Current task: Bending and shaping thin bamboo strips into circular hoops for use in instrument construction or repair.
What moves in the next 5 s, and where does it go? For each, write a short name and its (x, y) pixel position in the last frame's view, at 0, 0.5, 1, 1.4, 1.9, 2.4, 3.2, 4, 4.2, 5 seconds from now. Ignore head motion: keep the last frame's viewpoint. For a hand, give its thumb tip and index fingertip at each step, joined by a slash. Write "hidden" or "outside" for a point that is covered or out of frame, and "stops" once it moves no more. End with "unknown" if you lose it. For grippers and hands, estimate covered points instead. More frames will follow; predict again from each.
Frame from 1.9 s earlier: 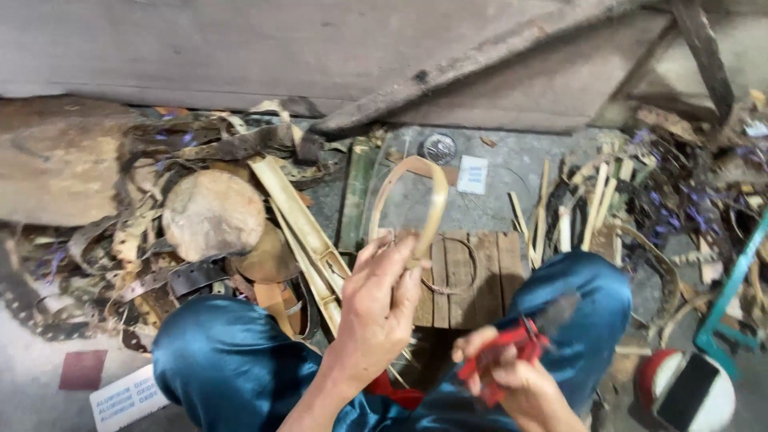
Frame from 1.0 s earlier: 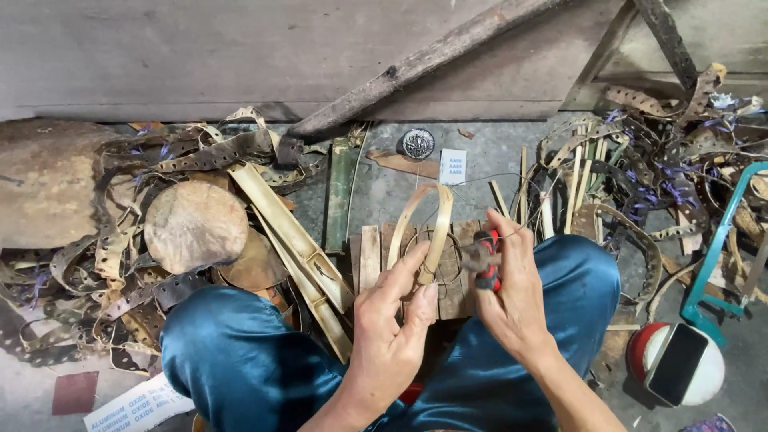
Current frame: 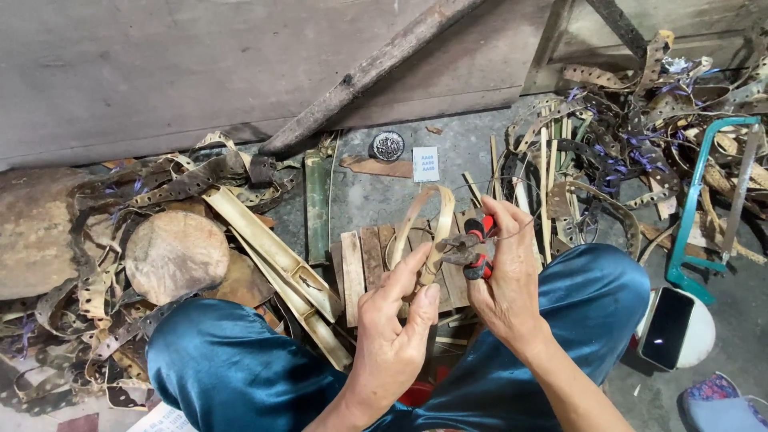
pale bamboo hoop: (422, 238) (435, 241) (434, 219) (370, 178) (380, 221) (384, 225) (402, 235) (323, 191) (357, 204) (441, 250)
red-handled pliers: (472, 248) (480, 248) (479, 235) (495, 211) (488, 193) (449, 219) (503, 222) (457, 247) (456, 254) hidden
left hand: (434, 288)/(429, 244) (441, 290)/(438, 247) (430, 256)/(432, 218) (355, 221)/(354, 194) (361, 225)/(372, 220) (350, 225)/(360, 226) (366, 223)/(376, 222) (279, 213)/(290, 200) (325, 216)/(341, 212) (435, 257)/(445, 258)
right hand: (475, 255)/(484, 200) (469, 236)/(488, 217) (466, 235)/(468, 248) (481, 215)/(486, 242) (477, 184)/(461, 211) (428, 229)/(438, 250) (473, 237)/(472, 223) (438, 254)/(463, 253) (445, 265)/(470, 254) (441, 253)/(438, 238)

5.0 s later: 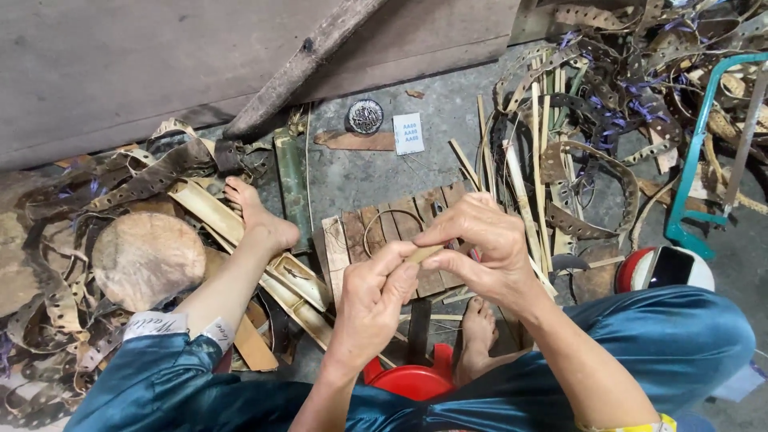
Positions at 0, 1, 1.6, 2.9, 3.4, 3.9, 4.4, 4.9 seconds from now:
pale bamboo hoop: (422, 256) (437, 264) (427, 233) (395, 208) (394, 208) (401, 222) (413, 219) (421, 230)
green bamboo hoop with pink binding: (394, 235) (394, 235) hidden (400, 217) (399, 213) (418, 230) (481, 228) (431, 231)
left hand: (417, 265)/(428, 261) (399, 254)/(393, 303) (403, 214)/(413, 240) (338, 208)/(370, 197) (321, 213)/(374, 205) (353, 237)/(396, 232) (370, 250)/(408, 241) (400, 264)/(400, 226)
right hand: (421, 262)/(418, 242) (461, 222)/(464, 226) (442, 213)/(430, 196) (448, 183)/(447, 192) (440, 185)/(444, 197) (452, 189)/(455, 198) (504, 180)/(504, 185) (473, 192)/(476, 202)

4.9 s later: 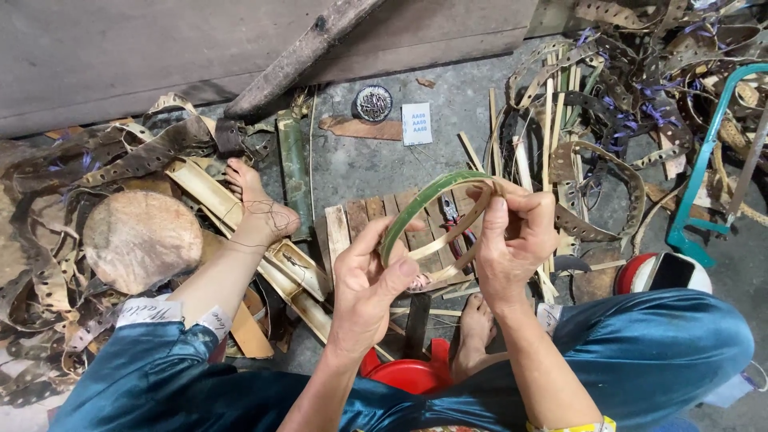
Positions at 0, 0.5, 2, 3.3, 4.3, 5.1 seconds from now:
pale bamboo hoop: (439, 228) (422, 212) (420, 215) (414, 199) (452, 237) (463, 228)
green bamboo hoop with pink binding: (442, 228) (422, 219) (419, 201) (415, 197) (453, 235) (466, 224)
left hand: (418, 263)/(418, 223) (382, 242)/(382, 202) (399, 199)/(391, 193) (364, 197)/(370, 185) (418, 198)/(430, 193) (417, 202)/(420, 192)
right hand: (496, 192)/(497, 201) (470, 204)/(472, 185) (480, 217)/(490, 202) (444, 228)/(463, 189) (477, 205)/(461, 185) (490, 202)/(483, 179)

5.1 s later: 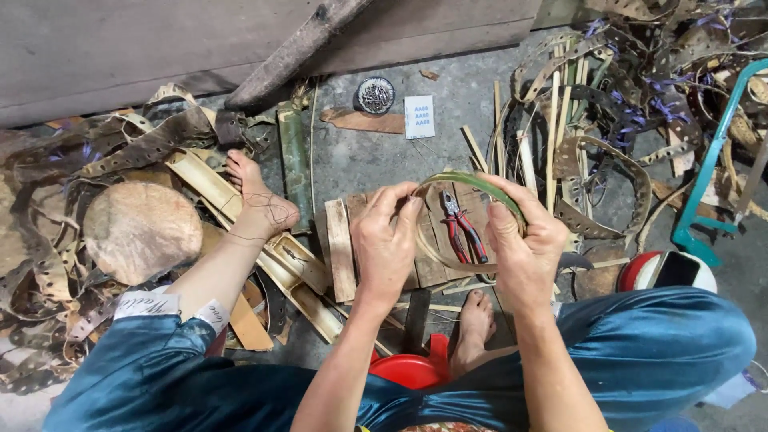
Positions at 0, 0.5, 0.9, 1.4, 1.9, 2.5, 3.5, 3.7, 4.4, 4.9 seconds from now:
pale bamboo hoop: (462, 226) (461, 232) (457, 234) (454, 236) (456, 236) (461, 228) (436, 234) (438, 234) (457, 213) (453, 212)
green bamboo hoop with pink binding: (466, 222) (464, 229) (458, 233) (455, 234) (456, 236) (461, 225) (445, 220) (441, 228) (463, 208) (458, 206)
left hand: (416, 198)/(419, 189) (421, 210)/(425, 187) (428, 215)/(433, 189) (425, 198)/(423, 185) (416, 204)/(419, 196) (390, 195)/(410, 232) (400, 227)/(391, 195) (411, 228)/(398, 193) (401, 236)/(409, 213) (406, 243)/(406, 231)
right hand: (490, 199)/(484, 176) (499, 191)/(480, 175) (489, 196)/(469, 182) (483, 199)/(465, 183) (494, 195)/(476, 181) (537, 162)/(490, 149) (505, 261)/(494, 278) (491, 276)/(485, 287) (543, 212)/(514, 240) (535, 192)/(519, 231)

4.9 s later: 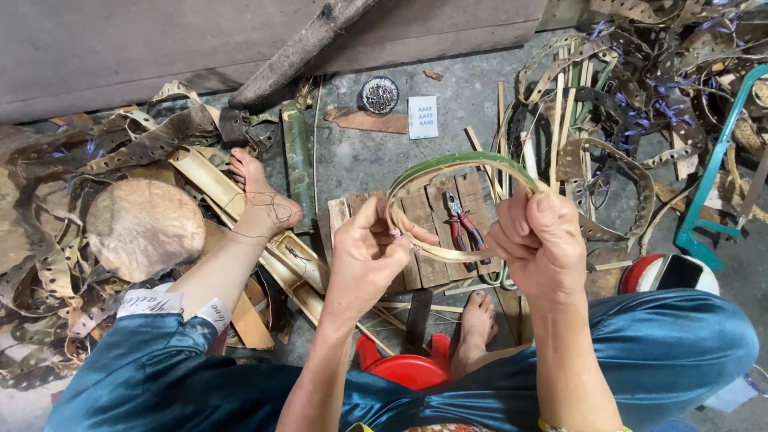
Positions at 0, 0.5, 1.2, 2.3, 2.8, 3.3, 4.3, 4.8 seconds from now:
pale bamboo hoop: (460, 211) (451, 228) (439, 236) (456, 235) (443, 243) (437, 286) (456, 275) (455, 262)
green bamboo hoop with pink binding: (464, 205) (457, 216) (451, 224) (456, 233) (443, 239) (440, 291) (456, 271) (455, 262)
left hand: (412, 241)/(412, 229) (411, 229)/(409, 221) (418, 230)/(414, 212) (402, 222)/(422, 209) (401, 226)/(415, 218) (444, 319)/(447, 309) (413, 254)/(435, 238) (412, 257)/(426, 230)
right hand: (542, 192)/(525, 231) (518, 231)/(505, 260) (524, 259)/(508, 279) (472, 196)/(459, 192) (464, 215)/(446, 205) (493, 336)/(475, 299) (475, 221)/(460, 204) (480, 205)/(469, 185)

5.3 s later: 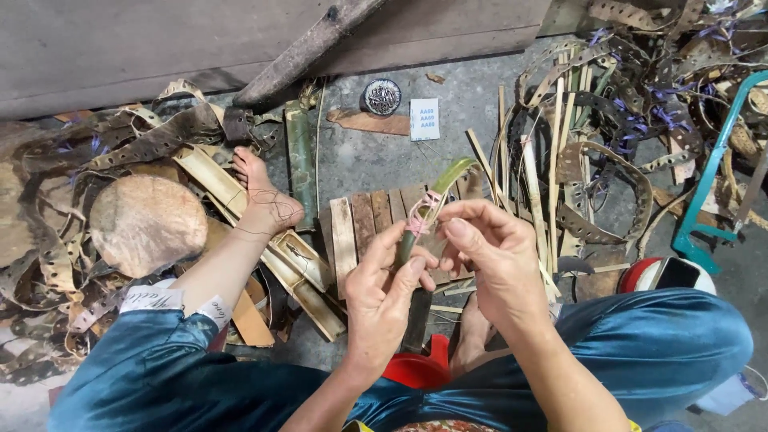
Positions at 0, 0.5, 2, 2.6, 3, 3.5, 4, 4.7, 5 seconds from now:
pale bamboo hoop: (432, 216) (484, 245) (430, 208) (447, 242) (436, 269) (416, 246) (383, 216) (382, 221) (363, 207)
green bamboo hoop with pink binding: (432, 211) (484, 242) (430, 209) (447, 237) (435, 264) (416, 245) (384, 217) (382, 221) (363, 205)
left hand: (423, 260)/(414, 223) (420, 256)/(421, 213) (359, 223)/(383, 259) (376, 233)/(390, 279) (384, 243)/(411, 286) (355, 217)/(368, 249) (324, 216)/(330, 225) (316, 217)/(340, 240) (294, 211)/(324, 232)
right hand: (448, 226)/(441, 216) (448, 225)/(444, 213) (491, 200)/(489, 241) (512, 205)/(516, 250) (493, 214)/(507, 255) (463, 187)/(470, 236) (442, 200)/(406, 206) (436, 204)/(415, 208) (429, 204)/(398, 192)

